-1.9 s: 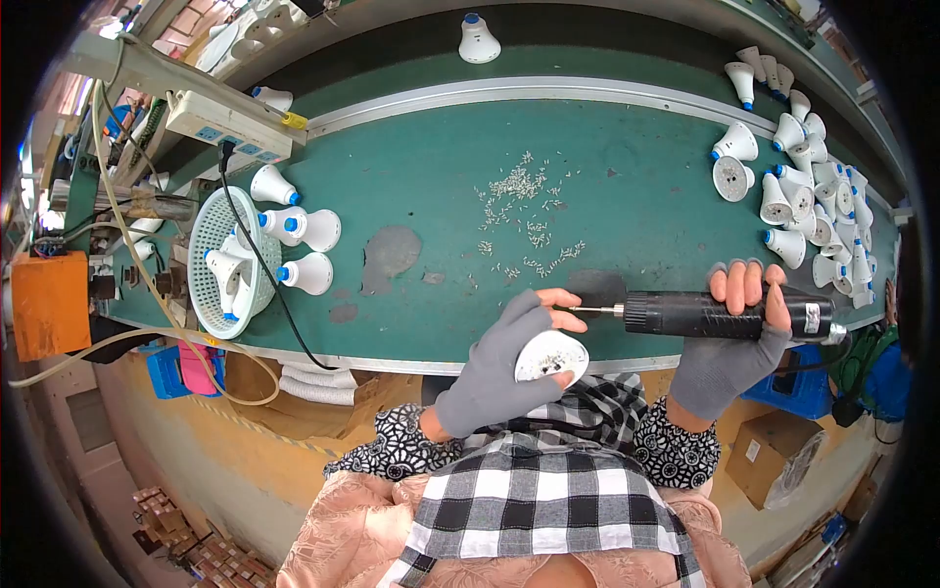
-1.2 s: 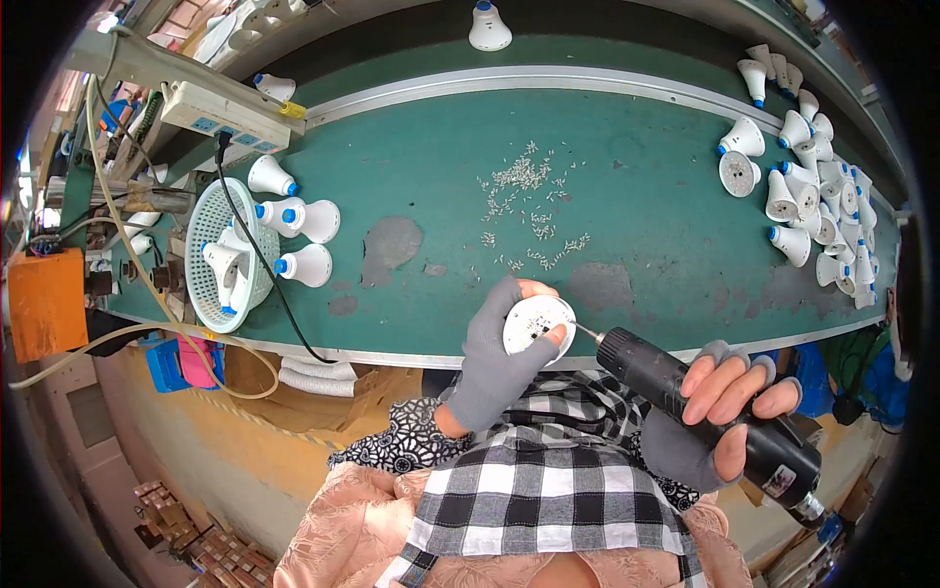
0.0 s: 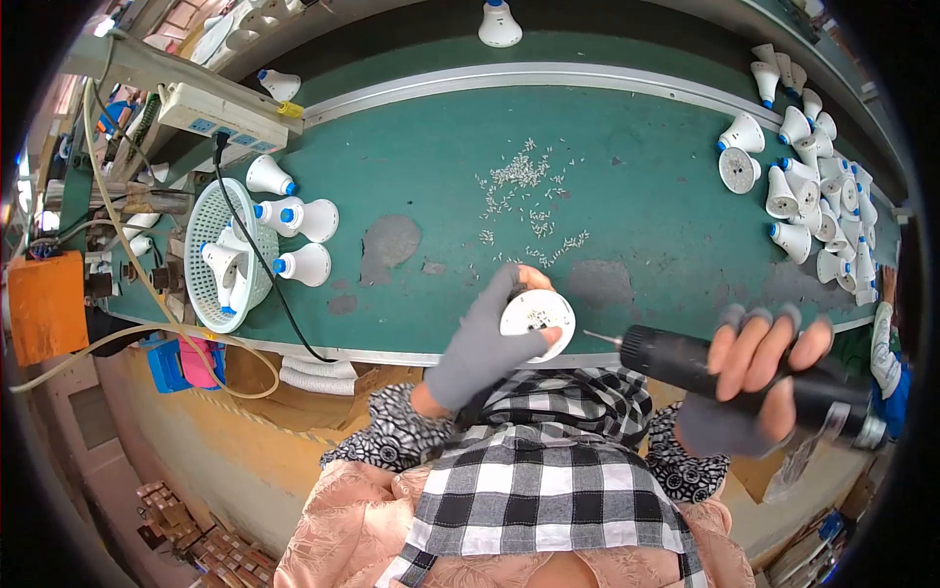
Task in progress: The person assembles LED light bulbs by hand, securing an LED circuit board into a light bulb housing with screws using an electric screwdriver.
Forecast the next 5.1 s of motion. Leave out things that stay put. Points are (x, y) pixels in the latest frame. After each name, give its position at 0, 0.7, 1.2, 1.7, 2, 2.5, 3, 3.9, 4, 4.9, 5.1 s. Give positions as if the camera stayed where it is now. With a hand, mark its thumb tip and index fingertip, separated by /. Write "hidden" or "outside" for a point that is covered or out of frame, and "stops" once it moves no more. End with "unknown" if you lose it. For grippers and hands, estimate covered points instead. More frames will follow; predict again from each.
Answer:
black electric screwdriver: (742, 379) (690, 290) (669, 196) (668, 202) (698, 238) (720, 278) (721, 284) (731, 360) (724, 371) (705, 387) (708, 378)
white LED bulb housing with blue base: (538, 323) (494, 266) (500, 283) (501, 282) (535, 293) (549, 323) (552, 323) (538, 316) (536, 315) (542, 317) (547, 320)
left hand: (555, 330)/(548, 293) (502, 264)/(512, 246) (525, 285)/(524, 266) (527, 287)/(524, 266) (551, 306)/(553, 265) (565, 332)/(578, 292) (568, 331)/(581, 295) (564, 319)/(556, 295) stops
right hand: (776, 384)/(801, 355) (675, 275)/(690, 253) (669, 168)/(683, 160) (682, 174)/(687, 164) (743, 208)/(741, 206) (776, 249)/(771, 241) (778, 259)/(775, 246) (785, 362)/(800, 332) (771, 382)/(795, 348) (711, 398)/(756, 374) (700, 385)/(744, 364)

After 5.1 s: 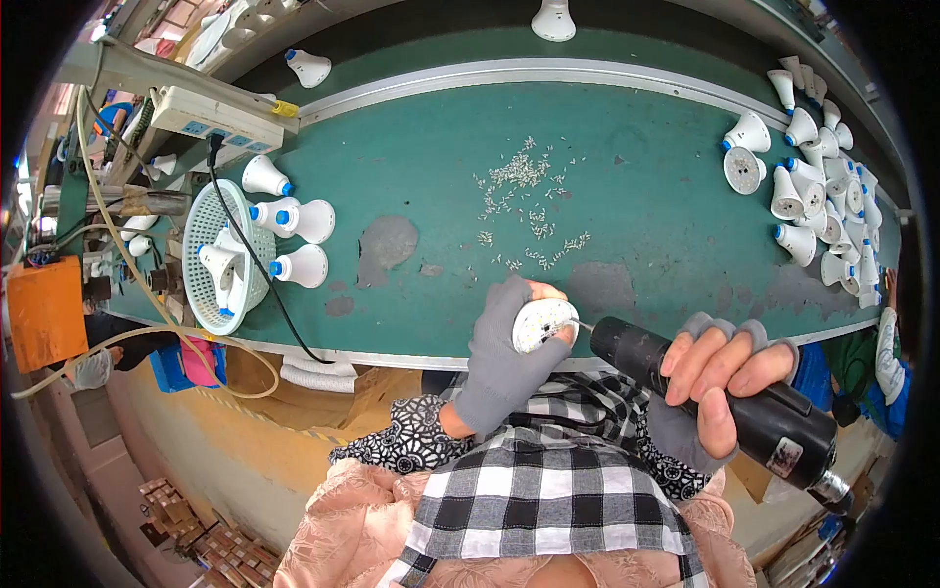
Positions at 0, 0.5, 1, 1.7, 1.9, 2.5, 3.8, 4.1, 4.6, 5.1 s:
black electric screwdriver: (708, 397) (767, 325) (776, 317) (778, 320) (771, 310) (649, 318) (668, 231) (701, 257) (720, 302) (722, 310)
white LED bulb housing with blue base: (545, 326) (565, 301) (659, 108) (712, 32) stops
white LED bulb housing with blue base: (554, 19) (554, 19) (554, 19) (539, 20) (568, 51) (567, 309) (495, 295) (530, 313) (548, 352) (552, 357)
left hand: (565, 330)/(552, 303) (547, 267)/(576, 271) (640, 86)/(649, 106) (525, 30)/(529, 5) (581, 84)/(560, 33) (582, 357)/(578, 263) (514, 304)/(515, 272) (551, 330)/(554, 281) (569, 371)/(583, 308) (565, 371)/(583, 317)
right hand: (699, 404)/(746, 382) (798, 317)/(817, 296) (760, 288)/(781, 285) (768, 293)/(782, 294) (755, 284)/(770, 272) (603, 329)/(610, 270) (682, 201)/(689, 190) (749, 229)/(741, 227) (777, 271)/(770, 264) (781, 286)/(776, 270)

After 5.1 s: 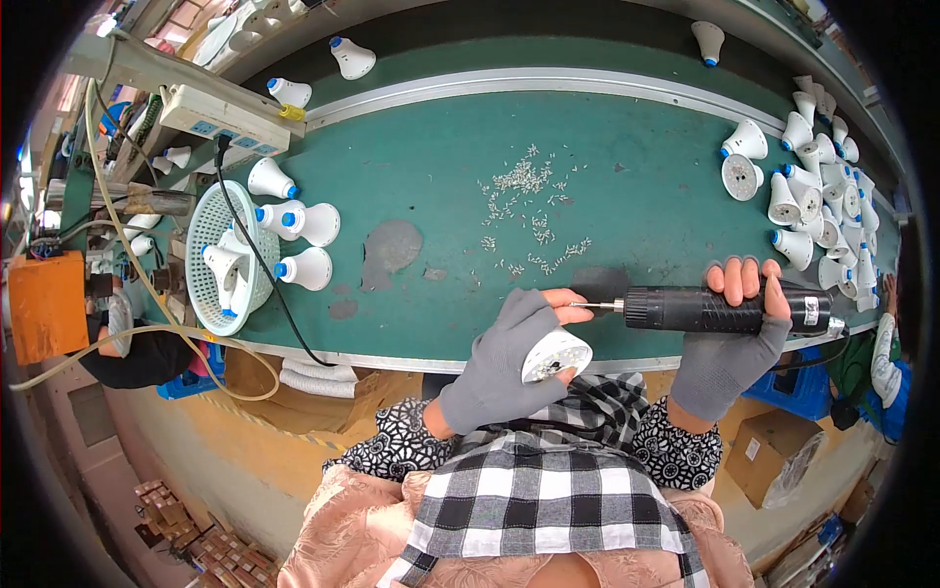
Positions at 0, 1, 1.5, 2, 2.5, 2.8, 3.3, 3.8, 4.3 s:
black electric screwdriver: (720, 310) (715, 397) (704, 402) (709, 389) (674, 300) (618, 313) (711, 272) (675, 205) (700, 237)
white LED bulb housing with blue base: (555, 357) (536, 326) (541, 330) (550, 333) (558, 327) (556, 299) (500, 287) (513, 292) (539, 285)
left hand: (568, 372)/(585, 318) (561, 335)/(548, 297) (562, 337)/(549, 305) (566, 340)/(555, 305) (561, 297)/(568, 300) (571, 277)/(577, 261) (525, 285)/(518, 256) (536, 289)/(532, 268) (562, 295)/(563, 254)
right hand: (777, 286)/(772, 270) (755, 419)/(780, 384) (725, 425)/(764, 389) (705, 393)/(743, 374) (628, 314)/(638, 255) (582, 315)/(583, 278) (736, 248)/(745, 236) (685, 175)/(694, 168) (746, 204)/(735, 211)

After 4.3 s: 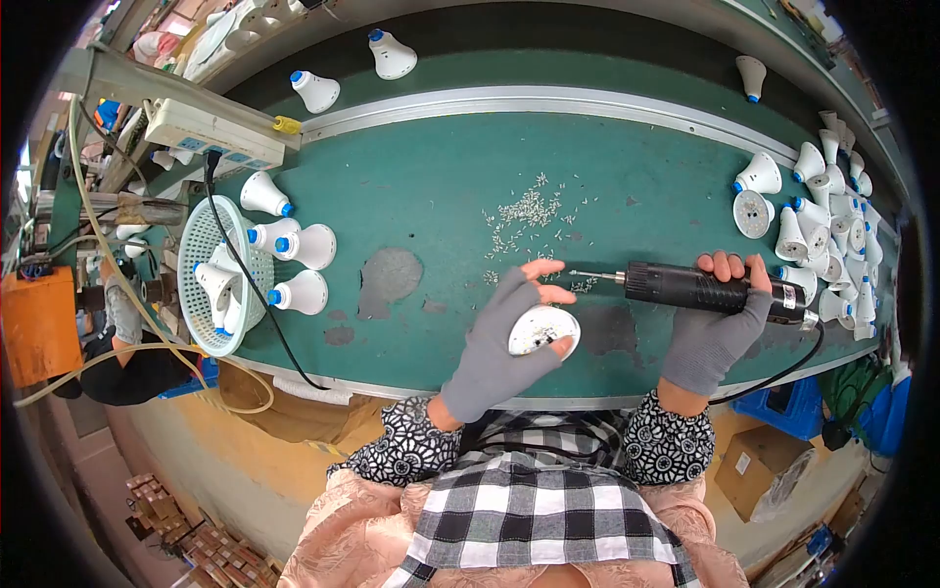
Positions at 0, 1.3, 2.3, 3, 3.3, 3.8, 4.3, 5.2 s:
black electric screwdriver: (711, 291) (720, 329) (737, 336) (730, 479) (706, 481) (691, 517) (708, 480) (694, 245)
white LED bulb housing with blue base: (543, 335) (555, 360) (557, 370) (537, 473) (521, 473) (526, 481) (535, 482) (549, 293)
left hand: (566, 346)/(570, 304) (566, 363)/(581, 321) (561, 373)/(590, 336) (547, 470)/(572, 460) (533, 475)/(547, 470) (535, 482)/(549, 481) (543, 481)/(562, 479) (566, 293)/(570, 246)
right hand: (762, 262)/(750, 266) (777, 310)/(768, 305) (786, 314)/(784, 296) (775, 468)/(779, 446) (760, 478)/(748, 464) (747, 517)/(727, 518) (764, 474)/(746, 473) (752, 206)/(751, 228)

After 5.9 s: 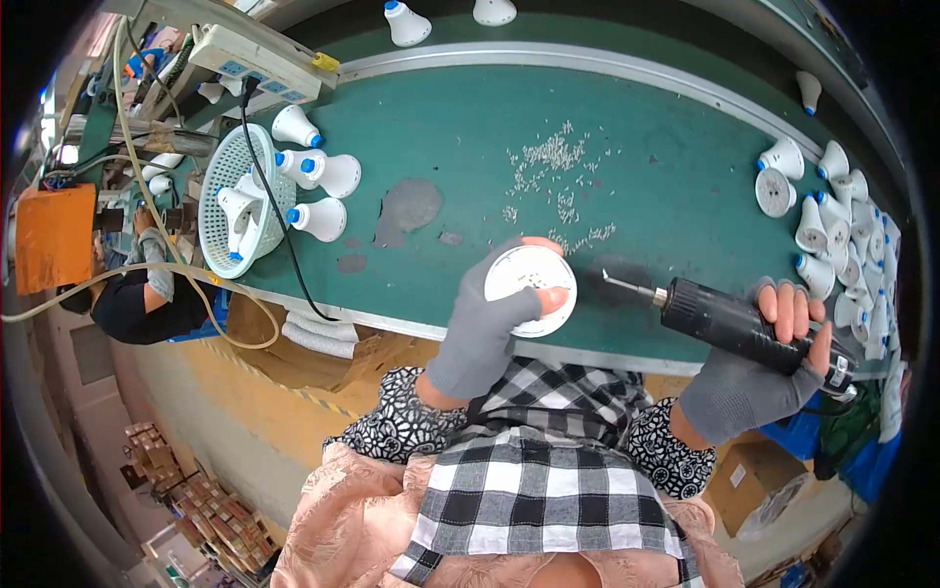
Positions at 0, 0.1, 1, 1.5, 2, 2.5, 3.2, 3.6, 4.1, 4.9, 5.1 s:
black electric screwdriver: (749, 332) (742, 362) (733, 374) (727, 373) (734, 372) (739, 372) (743, 375) (751, 379) (757, 361) (771, 378) (762, 376)
white LED bulb housing with blue base: (530, 290) (534, 306) (535, 361) (541, 361) (542, 354) (548, 356) (546, 357) (537, 346) (548, 343) (562, 353) (560, 350)
left hand: (556, 293)/(556, 258) (562, 319)/(560, 283) (540, 366)/(577, 335) (556, 371)/(585, 339) (554, 364)/(586, 328) (556, 367)/(590, 331) (548, 368)/(592, 330) (556, 356)/(585, 315) (566, 352)/(587, 314) (575, 369)/(583, 328) (566, 372)/(574, 325)
right hand: (828, 334)/(820, 320) (822, 368)/(818, 349) (813, 373)/(811, 345) (806, 385)/(808, 346) (807, 379)/(811, 341) (805, 382)/(811, 346) (798, 378)/(802, 358) (803, 360)/(810, 353) (778, 339)/(803, 324) (777, 349)/(781, 328) (767, 348)/(774, 328)

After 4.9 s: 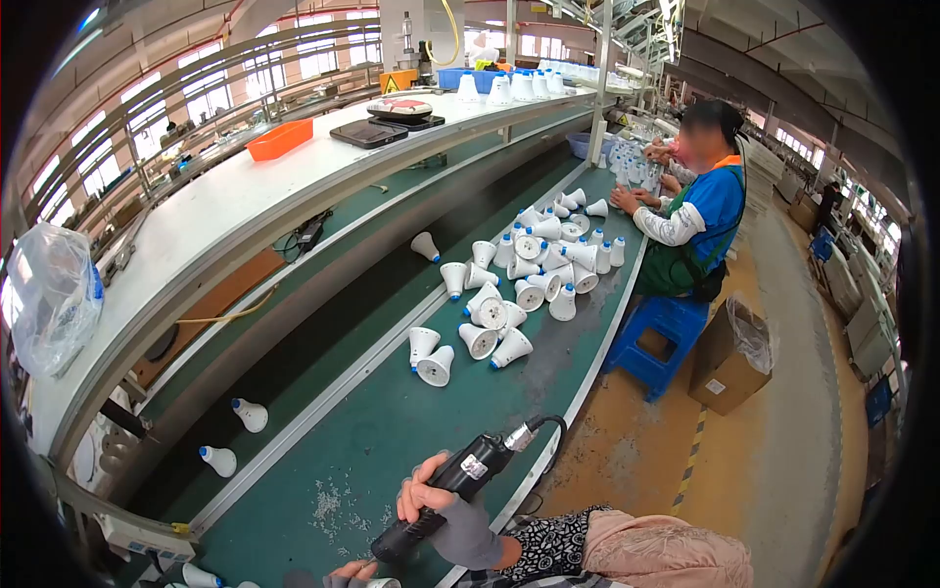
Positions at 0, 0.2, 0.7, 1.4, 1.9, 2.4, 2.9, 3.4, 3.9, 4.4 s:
black electric screwdriver: (448, 492) (444, 497) (440, 486) (433, 546) (414, 555) (409, 551) (411, 548) (407, 549) (397, 540) (401, 456)
white LED bulb housing with blue base: (383, 584) (382, 584) (373, 581) (365, 580) (374, 579) (374, 577) (375, 577) (383, 572) (366, 563) (338, 572)
left hand: (398, 584)/(378, 568) outside/(374, 571) (386, 572)/(362, 554) (371, 570)/(355, 560) (383, 572)/(362, 561) (384, 569)/(362, 560) (386, 569)/(366, 561) (393, 566)/(373, 556) (318, 551)/(350, 539) (346, 566)/(340, 551)
right hand: (421, 489)/(423, 475) (419, 495)/(420, 481) (445, 448)/(445, 459) (446, 532)/(451, 499) (414, 548)/(434, 514) (407, 544)/(429, 511) (409, 538)/(429, 510) (407, 545)/(420, 522) (380, 560)/(372, 536) (399, 432)/(399, 422)

